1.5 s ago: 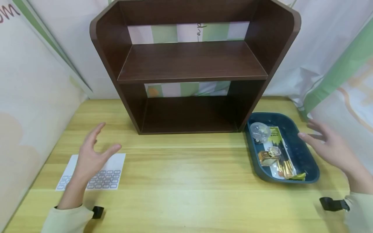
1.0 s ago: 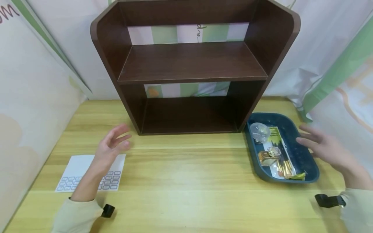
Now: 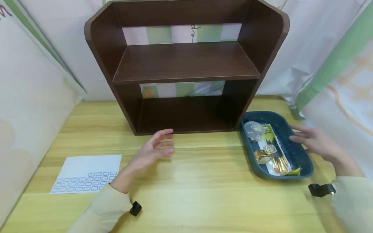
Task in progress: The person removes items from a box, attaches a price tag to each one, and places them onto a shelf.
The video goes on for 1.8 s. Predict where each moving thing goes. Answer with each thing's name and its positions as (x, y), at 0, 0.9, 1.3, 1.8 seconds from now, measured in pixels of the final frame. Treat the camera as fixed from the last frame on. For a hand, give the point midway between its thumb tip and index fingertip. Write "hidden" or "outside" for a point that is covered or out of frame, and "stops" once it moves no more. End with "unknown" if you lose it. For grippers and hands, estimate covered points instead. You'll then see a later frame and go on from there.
left hand: (181, 140) (228, 148) (245, 151) (267, 152)

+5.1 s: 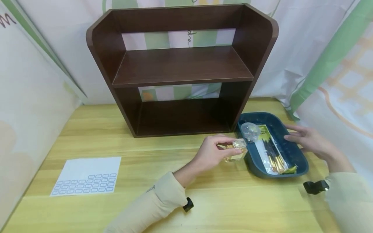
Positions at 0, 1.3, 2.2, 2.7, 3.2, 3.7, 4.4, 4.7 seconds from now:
amber glass perfume bottle: (235, 150) (180, 159) stops
white sheet of label stickers: (87, 176) (87, 176) (87, 176) (87, 176) (87, 176) (87, 176) (99, 160) (102, 152)
left hand: (247, 146) (190, 157) (153, 152) (112, 160) (108, 168) (110, 173) (107, 159) (111, 153)
right hand: (292, 131) (291, 131) (284, 122) (236, 118) (190, 123) (164, 130) (141, 138) (129, 141)

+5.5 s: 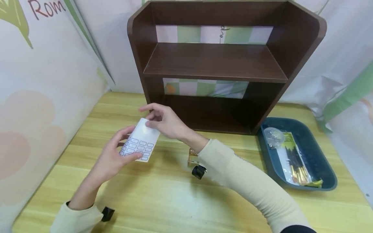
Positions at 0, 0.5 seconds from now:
right hand: (150, 117) (156, 112)

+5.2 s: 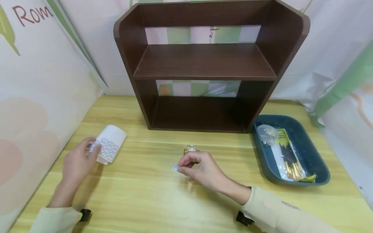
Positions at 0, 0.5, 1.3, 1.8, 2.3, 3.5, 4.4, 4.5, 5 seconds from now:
white sheet of label stickers: (109, 144) (115, 147) (89, 133) (111, 139) (114, 146) (111, 150) stops
small blue-bordered price sticker: (176, 169) (180, 171) (183, 172) (187, 174) (189, 171) (192, 161) stops
left hand: (106, 141) (115, 151) (87, 139) (116, 147) (121, 151) (188, 151) (196, 156) stops
right hand: (186, 170) (189, 173) (192, 173) (196, 175) (198, 173) (203, 164) stops

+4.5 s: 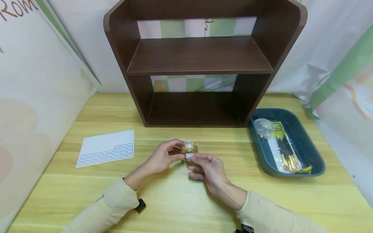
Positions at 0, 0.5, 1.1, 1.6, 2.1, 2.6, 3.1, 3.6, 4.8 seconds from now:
right hand: (200, 158) (200, 157) (200, 158) (201, 156) (201, 152) (202, 152) (206, 154) (231, 133) (323, 9)

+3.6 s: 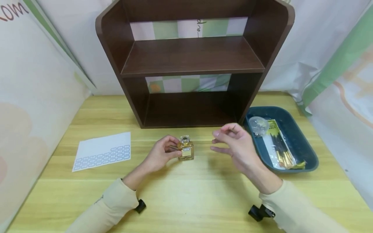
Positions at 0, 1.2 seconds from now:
right hand: (226, 131) (309, 9)

